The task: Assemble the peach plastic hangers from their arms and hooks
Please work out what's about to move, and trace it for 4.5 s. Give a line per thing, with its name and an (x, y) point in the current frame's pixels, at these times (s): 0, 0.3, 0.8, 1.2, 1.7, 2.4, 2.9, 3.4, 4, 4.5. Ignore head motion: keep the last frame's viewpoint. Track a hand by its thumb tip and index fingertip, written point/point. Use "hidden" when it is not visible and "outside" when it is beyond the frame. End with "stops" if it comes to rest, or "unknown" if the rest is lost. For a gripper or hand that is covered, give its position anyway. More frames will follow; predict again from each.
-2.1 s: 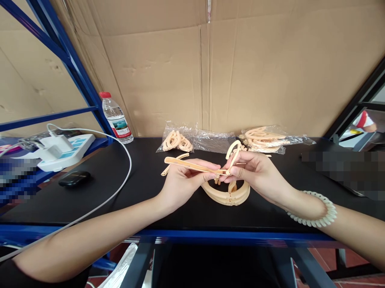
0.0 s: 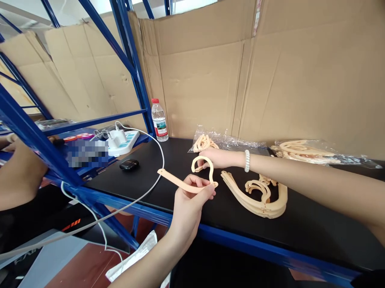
peach hanger arm with hook: (190, 188) (200, 186) (233, 185) (244, 196) (244, 198) (242, 200) stops
peach slotted hanger arm: (202, 166) (232, 150) (302, 174) (349, 184) (336, 205) (328, 199) (330, 203) (338, 210) (337, 212) (335, 211)
left hand: (216, 185)/(202, 192) (225, 181)/(212, 187) (269, 189)/(254, 186) (281, 204)/(270, 201) (280, 210)/(270, 206) (283, 211)/(279, 207) (280, 209)/(273, 206) (276, 210)/(275, 208) (277, 212)/(276, 208) (280, 214)/(280, 210)
right hand: (201, 168)/(203, 170) (222, 142)/(218, 141) (302, 154)/(289, 154) (333, 186)/(324, 182) (304, 205)/(298, 203) (295, 209)/(293, 194) (294, 213)/(292, 207) (300, 214)/(302, 209) stops

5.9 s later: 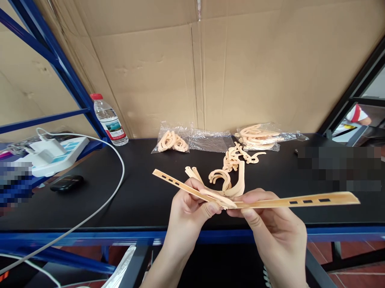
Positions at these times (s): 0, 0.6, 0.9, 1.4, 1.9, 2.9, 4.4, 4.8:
peach hanger arm with hook: (196, 192) (192, 194) (193, 198) (189, 200) (192, 204) (193, 207) (191, 201) (194, 194)
peach slotted hanger arm: (288, 202) (289, 215) (295, 223) (289, 228) (294, 229) (289, 208) (276, 200) (262, 183)
left hand: (224, 203)/(206, 199) (226, 204)/(206, 201) (227, 203)/(206, 203) (225, 202)/(207, 205) (227, 206)/(211, 207) (227, 214)/(227, 219) (226, 207)/(224, 213) (224, 199)/(219, 201)
right hand: (244, 207)/(243, 204) (242, 211)/(240, 208) (247, 213)/(244, 212) (241, 214)/(238, 211) (246, 216)/(243, 213) (246, 215)/(244, 212) (237, 211)/(237, 208) (232, 198)/(234, 195)

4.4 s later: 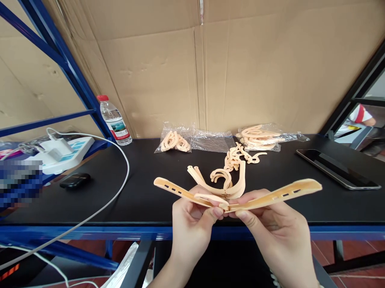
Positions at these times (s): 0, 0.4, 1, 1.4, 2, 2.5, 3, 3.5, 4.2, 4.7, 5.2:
peach hanger arm with hook: (194, 198) (196, 191) (203, 179) (204, 178) (216, 178) (210, 182) (209, 163) (210, 162) (210, 158) (214, 168) (203, 167)
peach slotted hanger arm: (274, 197) (261, 181) (250, 175) (243, 176) (240, 174) (221, 168) (220, 173) (220, 157) (229, 147) (227, 160) (222, 165)
stack of peach plastic hangers: (224, 187) (224, 187) (224, 187) (224, 187) (224, 187) (229, 187) (228, 174) (225, 164) (224, 170) (227, 180) (219, 180)
left hand: (227, 203)/(224, 209) (225, 196)/(220, 198) (214, 177)/(178, 149) (215, 177)/(186, 148) (223, 208)/(218, 184) (219, 199)/(213, 183) (217, 194)/(218, 184) (216, 186)/(220, 180) (215, 189)/(223, 183) (213, 186)/(224, 185) (208, 182)/(220, 184)
right hand: (237, 207)/(237, 204) (233, 195)/(235, 192) (243, 173)/(246, 152) (239, 173)/(236, 161) (254, 156)/(249, 153) (250, 148)/(245, 150) (222, 169)/(219, 171) (221, 150)/(223, 154) (231, 139)/(231, 144) (229, 159)/(229, 160) (228, 160)/(220, 170)

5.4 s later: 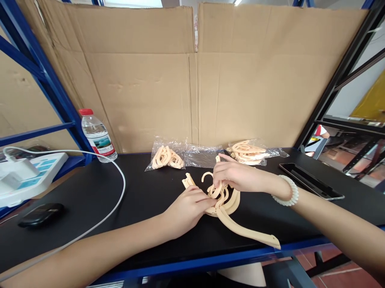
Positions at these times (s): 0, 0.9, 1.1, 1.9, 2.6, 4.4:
peach hanger arm with hook: (209, 189) (200, 175) (200, 168) (219, 203) (210, 200) (198, 198)
peach slotted hanger arm: (218, 182) (223, 171) (224, 167) (244, 202) (235, 202) (228, 202)
stack of peach plastic hangers: (221, 206) (223, 202) (223, 201) (229, 203) (222, 207) (214, 206)
left hand: (210, 206)/(221, 205) (215, 203)/(214, 205) (215, 199)/(212, 204) (216, 200)/(221, 194) (215, 217)/(215, 201) (195, 219)/(201, 201)
right hand: (224, 179)/(220, 191) (222, 172)/(217, 176) (225, 168)/(220, 169) (248, 199)/(244, 206) (238, 231)/(228, 206) (234, 202)/(225, 210)

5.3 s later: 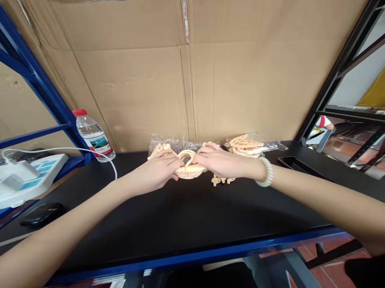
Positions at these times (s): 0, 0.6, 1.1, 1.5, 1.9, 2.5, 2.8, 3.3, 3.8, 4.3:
peach hanger arm with hook: (182, 169) (197, 185) (196, 178) (195, 172) (189, 160) (189, 179) (187, 179) (179, 176) (180, 175) (176, 175)
peach slotted hanger arm: (203, 166) (218, 181) (221, 174) (220, 168) (223, 171) (217, 188) (216, 185) (213, 176) stops
stack of peach plastic hangers: (190, 172) (205, 186) (206, 182) (204, 173) stops
small curved peach hanger clip: (246, 162) (246, 162) (246, 162) (246, 162) (246, 162) (246, 162) (246, 162) (251, 162) (256, 164) (250, 167)
left hand: (177, 172)/(180, 175) (196, 187)/(199, 188) (198, 188)/(201, 180) (196, 174)/(198, 175) (201, 178)/(194, 181) (213, 190)/(211, 191) (214, 189)/(213, 188) (209, 186)/(208, 185) (208, 186)/(208, 183) (207, 187)/(206, 182)
right hand: (211, 162)/(199, 171) (220, 178)/(209, 183) (224, 177)/(220, 176) (222, 169)/(220, 169) (227, 168)/(225, 171) (228, 179)/(208, 188) (226, 178)/(206, 183) (253, 169)/(246, 165) (256, 168)/(260, 167) (243, 174)/(244, 171)

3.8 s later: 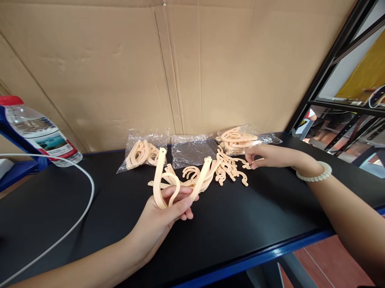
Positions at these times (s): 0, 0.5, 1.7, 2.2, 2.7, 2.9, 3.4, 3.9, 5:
peach hanger arm with hook: (158, 186) (153, 186) (138, 185) (141, 191) (143, 193) (144, 196) (147, 197) (145, 196) (156, 198)
peach slotted hanger arm: (201, 178) (202, 180) (197, 189) (196, 193) (198, 195) (197, 195) (197, 195) (196, 196) (198, 200)
small curved peach hanger clip: (250, 162) (245, 168) (238, 156) (242, 171) (230, 162) (231, 163) (225, 167) (224, 167) (222, 171)
left hand: (196, 198)/(196, 193) (195, 199)/(193, 191) (188, 198)/(184, 195) (187, 201)/(185, 198) (185, 204)/(185, 200) (185, 203)/(185, 201) (186, 204)/(186, 200) (186, 203)/(187, 204) (188, 208)/(188, 208)
right hand: (250, 166)/(255, 165) (237, 178)/(238, 173) (235, 148)/(234, 156) (224, 175)/(220, 168) (222, 167)/(225, 172) (222, 174)/(223, 173) (217, 177)/(217, 182) (216, 179)/(217, 185) (216, 181)/(218, 189)

